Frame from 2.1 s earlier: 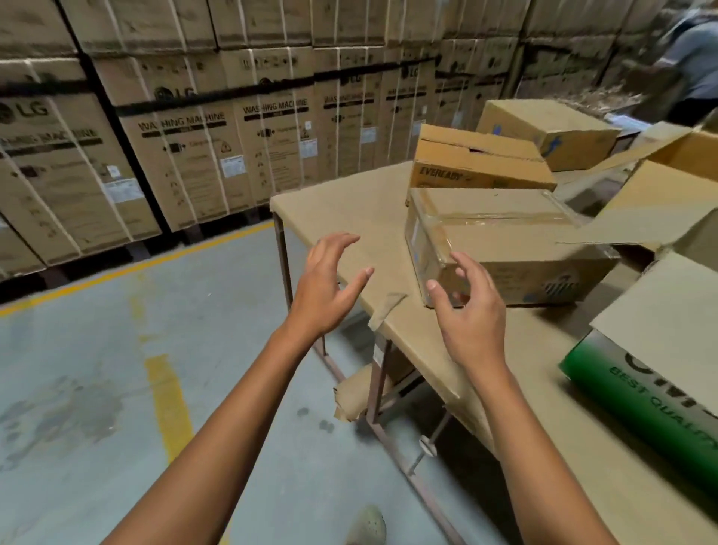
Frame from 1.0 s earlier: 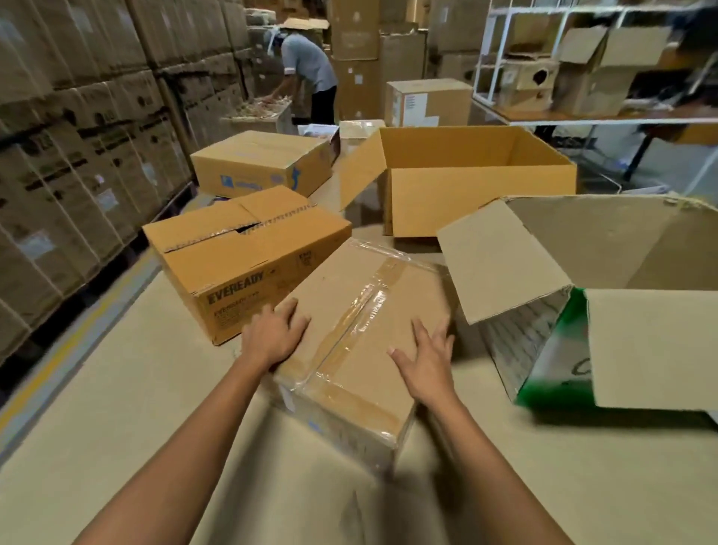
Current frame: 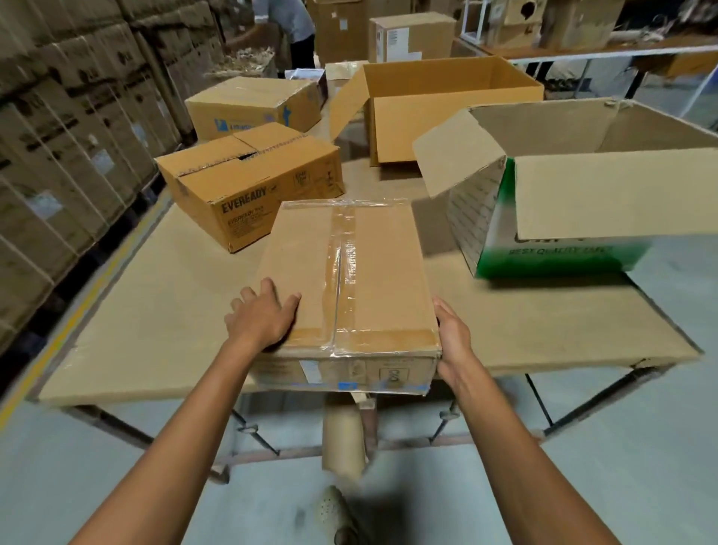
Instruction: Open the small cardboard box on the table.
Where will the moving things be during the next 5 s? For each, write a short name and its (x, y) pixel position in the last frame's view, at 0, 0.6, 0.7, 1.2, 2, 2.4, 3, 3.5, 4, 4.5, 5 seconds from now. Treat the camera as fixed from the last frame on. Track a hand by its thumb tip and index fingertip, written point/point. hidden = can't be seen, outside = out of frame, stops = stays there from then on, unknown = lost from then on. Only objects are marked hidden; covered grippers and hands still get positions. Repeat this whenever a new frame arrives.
small taped tan cardboard box: (346, 292) (334, 296) (319, 294) (251, 272) (268, 289) (258, 308) (263, 312) (245, 327) (260, 325) (279, 300) (302, 260)
left hand: (296, 292)/(269, 290) (341, 296)/(329, 275) (323, 283)/(319, 264) (186, 194)/(235, 205) (191, 298)/(204, 305) (187, 285)/(210, 293) (188, 265)/(197, 259) (180, 334)/(206, 342) (220, 323)/(215, 309) (244, 231)/(242, 199) (273, 167)/(261, 163)
right hand: (429, 307)/(417, 300) (422, 324)/(399, 338) (407, 307)/(385, 323) (253, 238)/(260, 211) (247, 281)/(284, 250) (268, 297)/(301, 270) (284, 270)/(321, 252) (304, 319)/(306, 318) (295, 342)/(305, 327) (325, 232)/(324, 201) (343, 161)/(345, 160)

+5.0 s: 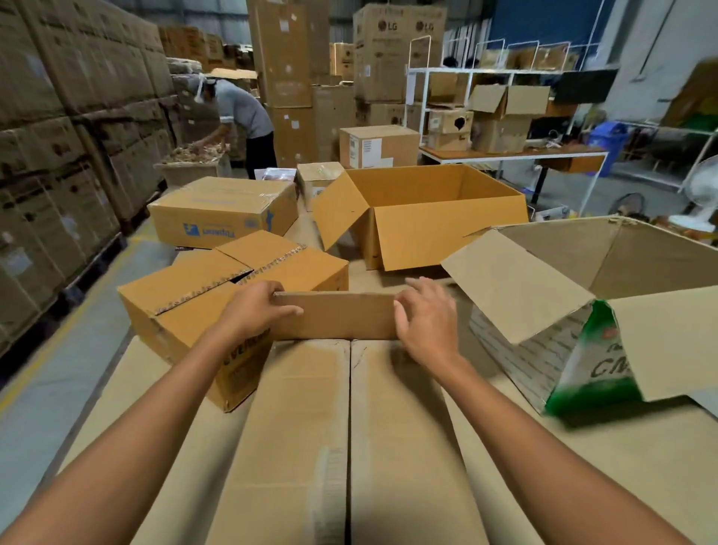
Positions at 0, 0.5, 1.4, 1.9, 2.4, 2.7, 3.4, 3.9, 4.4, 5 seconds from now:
small taped tan cardboard box: (350, 433) (362, 416) (370, 470) (359, 483) (352, 465) (367, 467) (378, 472) (400, 475) (393, 468) (386, 474)
left hand: (301, 308)/(283, 302) (329, 316)/(301, 288) (382, 419)/(349, 395) (384, 473)/(383, 424) (225, 472)/(190, 434) (223, 508)/(198, 491) (305, 517)/(286, 447) (314, 515)/(304, 458) (297, 505)/(290, 455) outside/(287, 509)
right hand: (398, 303)/(397, 299) (409, 343)/(420, 314) (437, 419)/(439, 403) (428, 524)/(437, 461) (433, 525)/(442, 469) (443, 525)/(454, 471) outside/(453, 474) (548, 443)/(545, 385) (523, 525)/(558, 476) (530, 509)/(522, 438)

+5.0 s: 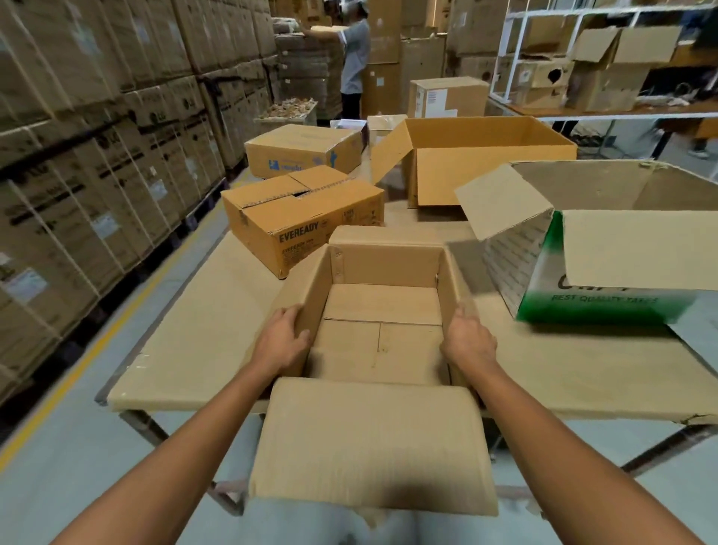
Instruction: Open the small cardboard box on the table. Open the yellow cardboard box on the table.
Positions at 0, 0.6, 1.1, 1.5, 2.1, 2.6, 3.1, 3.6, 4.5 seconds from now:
yellow Eveready cardboard box: (303, 216) (303, 216) (303, 216) (303, 216) (303, 216) (303, 216) (303, 216) (332, 238) (309, 233)
left hand: (308, 330)/(300, 304) (148, 373)/(142, 335) outside outside outside (89, 203)/(98, 187) (198, 170)/(210, 157) (268, 192)/(282, 185) (245, 194)/(267, 189)
right hand: (455, 339)/(465, 300) (217, 356)/(247, 310) outside outside (4, 299)/(27, 276) (103, 212)/(126, 200) (217, 185)/(234, 176) (278, 203)/(300, 214) (246, 233)/(241, 231)

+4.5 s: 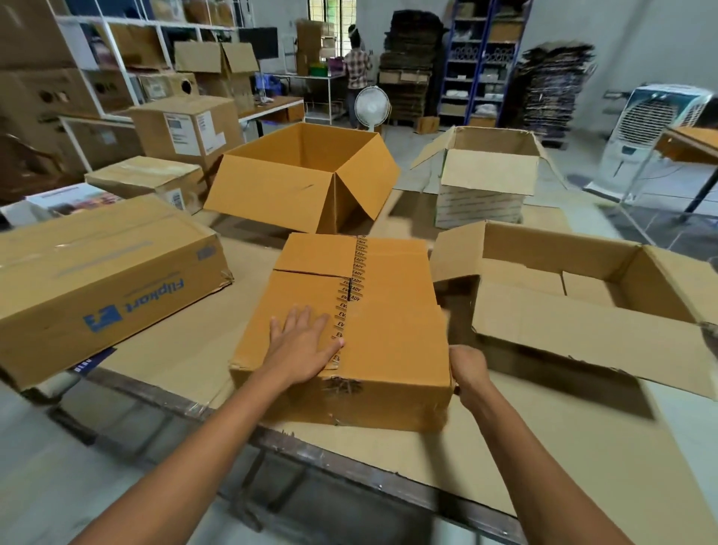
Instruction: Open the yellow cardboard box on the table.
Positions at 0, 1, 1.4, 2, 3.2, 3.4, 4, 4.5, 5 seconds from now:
yellow Eveready cardboard box: (348, 326) (311, 295) (322, 284) (334, 307) (340, 366) (331, 362) (334, 363) (330, 372) (337, 357)
left hand: (343, 335)/(326, 309) (302, 275)/(294, 289) (252, 232)/(290, 256) (230, 289)/(241, 301) (263, 273)/(271, 258) (271, 233)/(270, 229) (298, 234)/(291, 245) (301, 230)/(295, 241) (299, 287)/(295, 281)
right hand: (445, 354)/(438, 359) (392, 297)/(374, 294) (367, 189)/(334, 211) (313, 290)/(329, 270) (359, 291)/(361, 276) (387, 246)/(384, 238) (384, 238)/(392, 258) (384, 237)/(393, 250) (337, 287)/(348, 282)

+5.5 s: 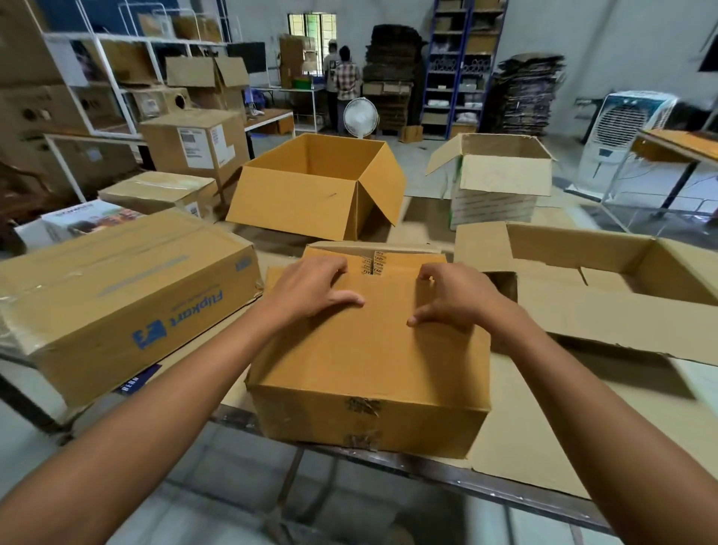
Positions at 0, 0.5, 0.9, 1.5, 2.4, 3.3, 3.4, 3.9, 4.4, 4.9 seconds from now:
left hand: (367, 302)/(342, 281) (356, 357)/(321, 338) (350, 429)/(351, 432) (324, 483)/(321, 432) (387, 287)/(401, 298) (515, 376)/(495, 342) (515, 373)/(493, 342) (372, 373)/(365, 356) (254, 272)/(266, 248) (270, 346)/(241, 314)
right hand: (405, 320)/(416, 278) (418, 360)/(435, 348) (434, 462)/(428, 451) outside/(401, 494) (450, 329)/(450, 342) (570, 389)/(556, 373) (567, 376)/(554, 367) (451, 364)/(452, 350) (363, 358)/(369, 345) (290, 436)/(314, 414)

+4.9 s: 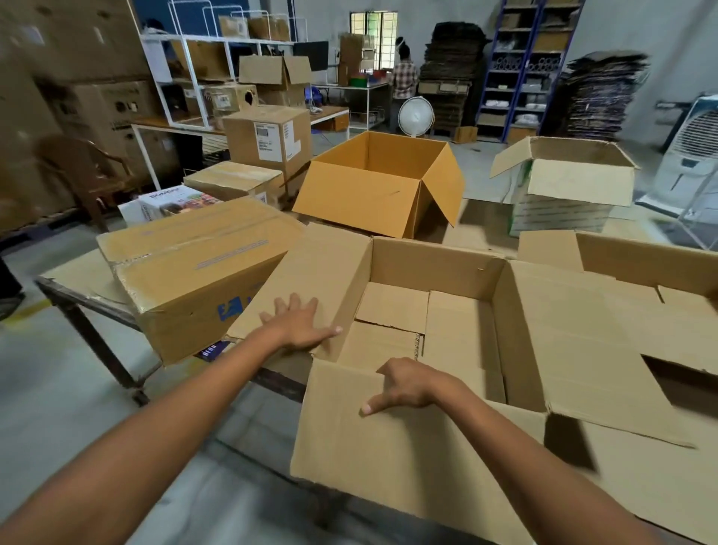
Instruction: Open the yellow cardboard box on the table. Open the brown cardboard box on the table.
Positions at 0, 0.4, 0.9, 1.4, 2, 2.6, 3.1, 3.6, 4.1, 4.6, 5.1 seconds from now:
yellow Eveready cardboard box: (421, 343) (429, 338) (449, 338) (431, 337) (403, 327) (426, 325) stops
brown Flipkart cardboard box: (196, 270) (196, 270) (196, 270) (196, 270) (196, 270) (196, 270) (196, 270) (196, 270) (196, 270) (207, 258) (187, 256)
left hand: (340, 329)/(312, 297) (352, 323)/(343, 294) (375, 294)/(377, 289) (367, 311)/(368, 292) (349, 311)/(349, 294) (362, 330)/(345, 301) (200, 428)/(181, 387) (56, 429)/(46, 390) (111, 291)/(107, 268) (169, 268)/(176, 262) (157, 272)/(175, 273)
right hand: (360, 412)/(377, 396) (382, 385)/(394, 371) (406, 367)/(423, 360) (534, 330)/(551, 318) (547, 370)/(548, 337) (454, 354)/(452, 321) (284, 407)/(280, 375) (125, 408)/(142, 372) (175, 292)/(182, 277) (206, 272)/(233, 256) (208, 315)/(217, 323)

